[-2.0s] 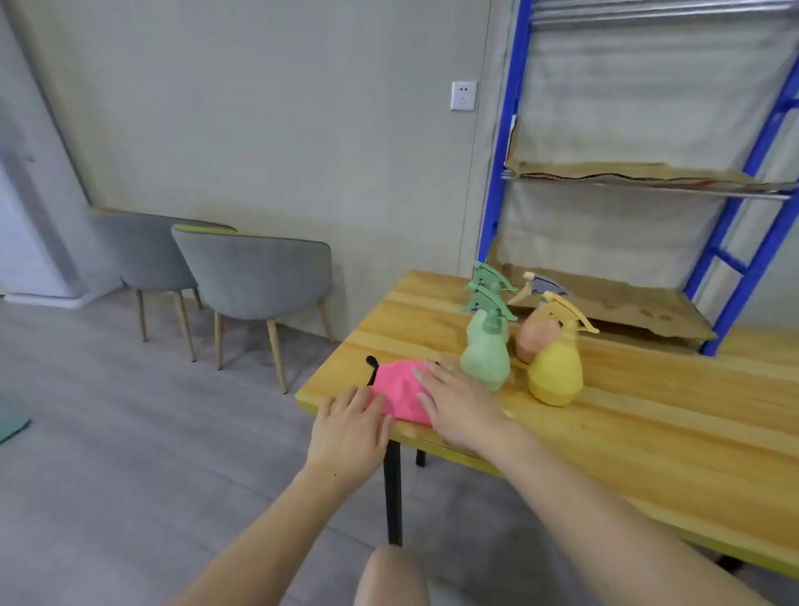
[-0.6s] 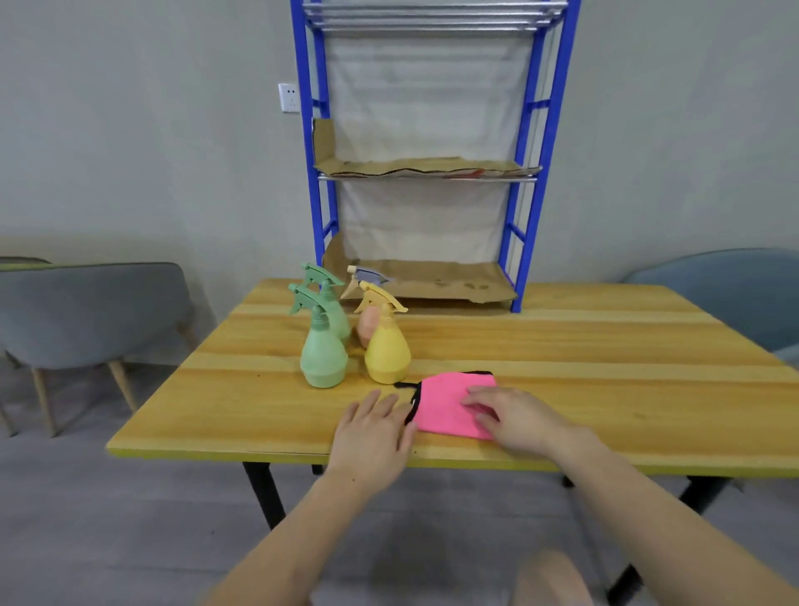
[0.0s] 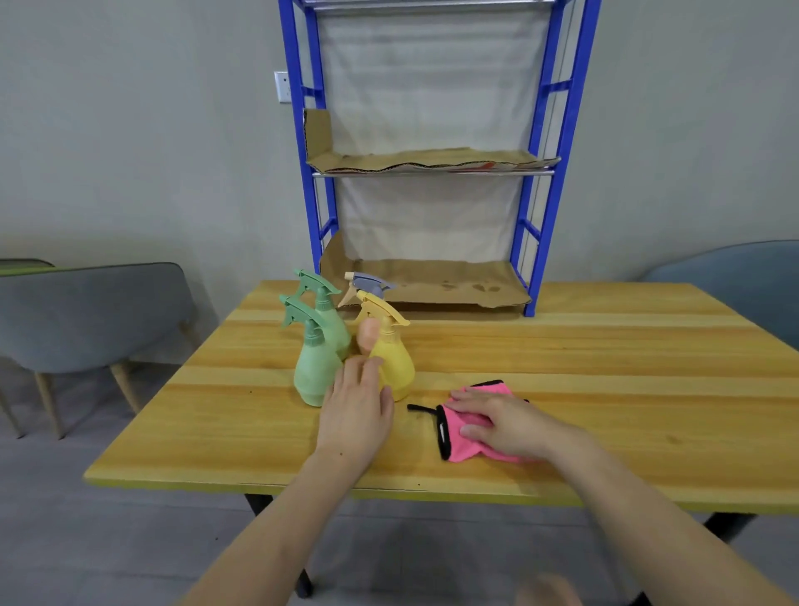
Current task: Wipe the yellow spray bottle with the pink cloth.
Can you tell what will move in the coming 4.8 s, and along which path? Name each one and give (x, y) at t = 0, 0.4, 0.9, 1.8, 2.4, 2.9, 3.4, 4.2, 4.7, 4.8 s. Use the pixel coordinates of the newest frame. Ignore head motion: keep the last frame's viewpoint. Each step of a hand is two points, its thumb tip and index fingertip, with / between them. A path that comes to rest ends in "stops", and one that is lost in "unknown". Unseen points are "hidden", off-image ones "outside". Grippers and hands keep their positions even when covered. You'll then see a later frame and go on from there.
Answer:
yellow spray bottle: (392, 359) (400, 357) (411, 380) (402, 384) (397, 386) stops
pink cloth with black trim: (474, 427) (476, 436) (486, 412) (450, 391) (448, 394) (446, 396) (443, 399) (444, 371) (443, 403) (443, 402)
left hand: (384, 387)/(376, 360) (395, 353)/(372, 319) (413, 368)/(389, 342) (363, 317)/(373, 314) (364, 322)/(374, 317) stops
right hand: (461, 427)/(446, 402) (450, 405)/(442, 404) (484, 356)/(473, 354) (402, 315)/(389, 311) (415, 337)/(410, 334) (394, 332)/(388, 325) (393, 331)/(391, 329) (434, 294)/(423, 287) (394, 346)/(385, 318) (387, 344)/(378, 322)

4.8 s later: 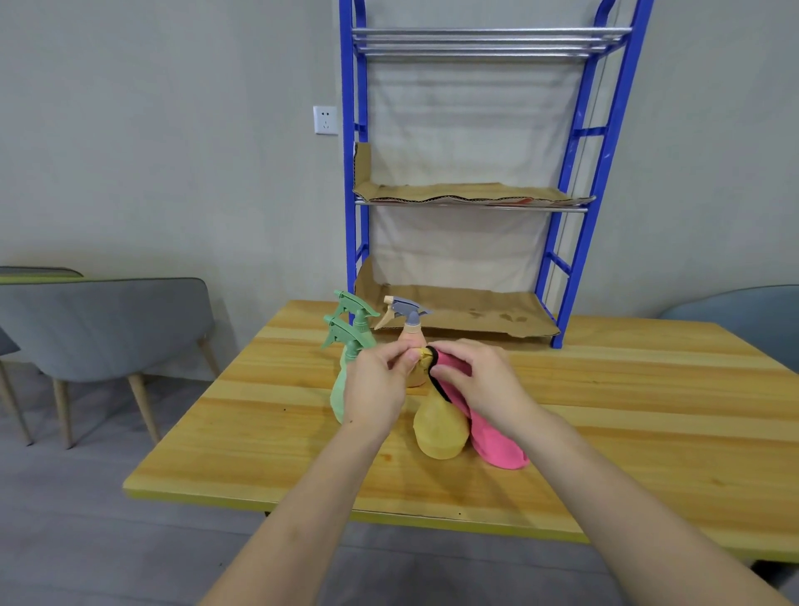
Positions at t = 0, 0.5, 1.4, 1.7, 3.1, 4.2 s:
pink cloth with black trim: (488, 430) (486, 434) (484, 444) (477, 441) (485, 426) (487, 425)
right hand: (433, 369)/(424, 347) (434, 368)/(428, 352) (435, 371)/(429, 352) (432, 366)/(430, 353) (447, 379)/(438, 360) (440, 365)/(437, 367)

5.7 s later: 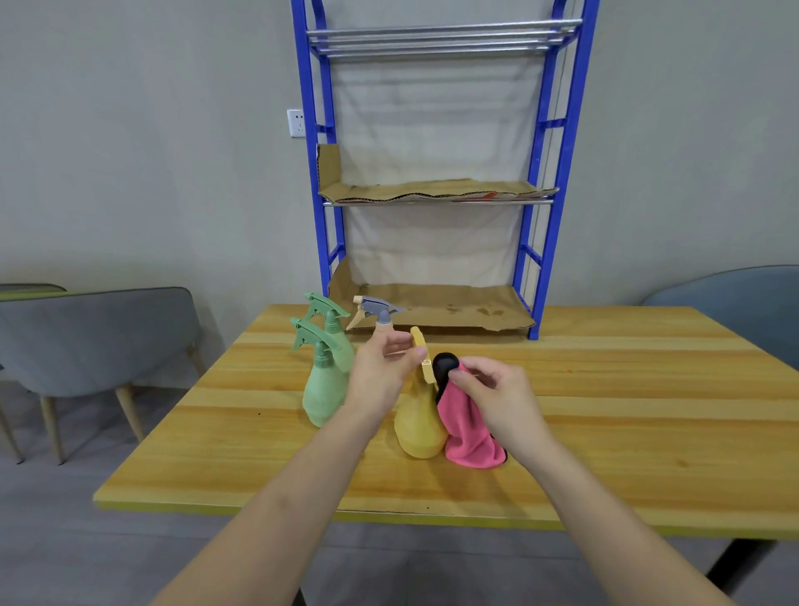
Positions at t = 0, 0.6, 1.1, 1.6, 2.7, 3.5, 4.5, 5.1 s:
pink cloth with black trim: (464, 424) (460, 416) (495, 435) (449, 423) (502, 448) (459, 429) (428, 401) (466, 416)
left hand: (424, 349)/(413, 338) (420, 351)/(430, 343) (417, 351)/(430, 346) (416, 349)/(430, 346) (415, 347)/(428, 364) (415, 348)/(423, 370) (417, 342)/(430, 346) (422, 338)/(426, 339)
right hand: (454, 372)/(442, 366) (463, 348)/(456, 333) (436, 359)/(433, 343) (445, 349)/(443, 339) (429, 375)/(426, 372) (431, 370)/(425, 381) (428, 372)/(422, 378) (466, 355)/(462, 343)

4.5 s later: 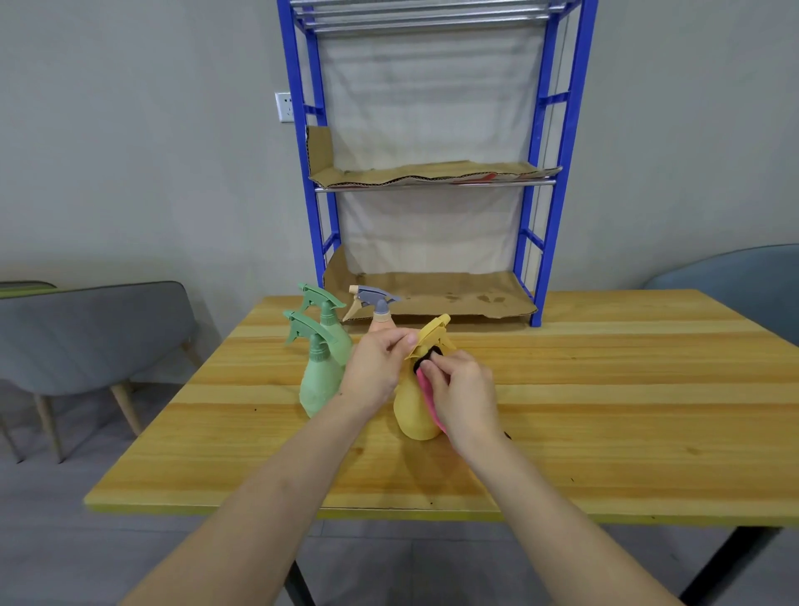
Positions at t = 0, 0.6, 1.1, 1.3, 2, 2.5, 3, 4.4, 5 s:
pink cloth with black trim: (428, 394) (469, 409) (467, 414) (463, 415) (468, 419) (469, 416) (467, 414) (450, 418) (434, 404)
left hand: (416, 332)/(430, 336) (421, 328)/(425, 329) (419, 329)/(423, 331) (418, 334)/(423, 334) (417, 329)/(422, 327) (420, 329)/(426, 328) (417, 331)/(423, 332) (397, 378)/(396, 368) (423, 358)/(419, 372)
right hand: (428, 363)/(422, 370) (467, 345)/(463, 332) (459, 352)/(450, 360) (453, 352)/(445, 358) (463, 362)/(473, 385) (460, 352)/(458, 371) (455, 350)/(458, 372) (454, 382)/(440, 387) (428, 386)/(434, 356)

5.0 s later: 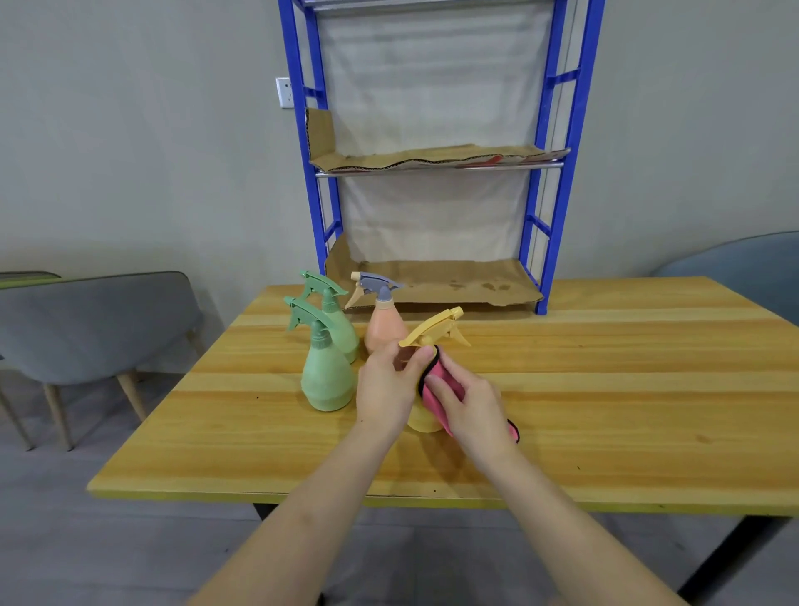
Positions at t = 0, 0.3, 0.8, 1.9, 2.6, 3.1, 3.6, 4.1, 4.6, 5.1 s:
pink cloth with black trim: (438, 391) (449, 410) (439, 400) (436, 397) (453, 419) (446, 414) (443, 411) (448, 414) (450, 423) (450, 424)
left hand: (426, 345)/(422, 360) (424, 345)/(418, 360) (424, 343)/(419, 352) (425, 348)/(419, 357) (418, 345)/(417, 349) (426, 365)/(417, 351) (425, 365)/(418, 348) (423, 375)/(419, 358) (421, 382)/(412, 363) (421, 391)/(414, 362)
right hand: (432, 374)/(438, 343) (439, 388)/(443, 360) (442, 369)/(430, 355) (424, 384)/(441, 345) (437, 414)/(451, 369) (439, 397)/(448, 357) (441, 392)/(443, 349) (436, 399)/(436, 369) (443, 396)/(431, 377) (440, 393)/(437, 365)

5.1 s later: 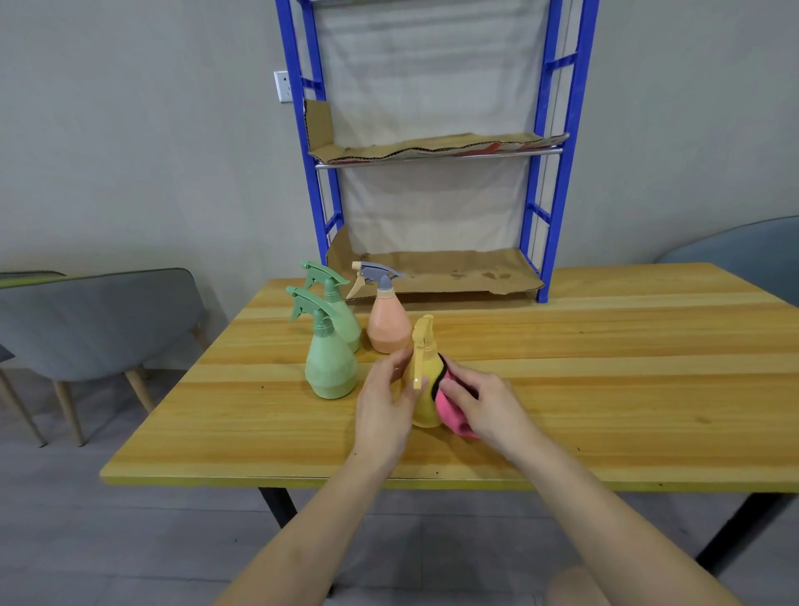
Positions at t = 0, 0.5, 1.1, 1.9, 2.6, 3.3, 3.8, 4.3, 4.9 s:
left hand: (423, 375)/(415, 347) (412, 370)/(409, 352) (413, 378)/(409, 352) (420, 375)/(412, 346) (414, 380)/(408, 354) (415, 379)/(412, 349) (413, 366)/(410, 345) (420, 362)/(414, 346) (423, 358)/(420, 342)
right hand: (441, 378)/(438, 351) (443, 376)/(436, 352) (435, 401)/(439, 352) (440, 390)/(440, 348) (440, 389)/(437, 348) (437, 361)/(434, 339) (439, 399)/(451, 352) stops

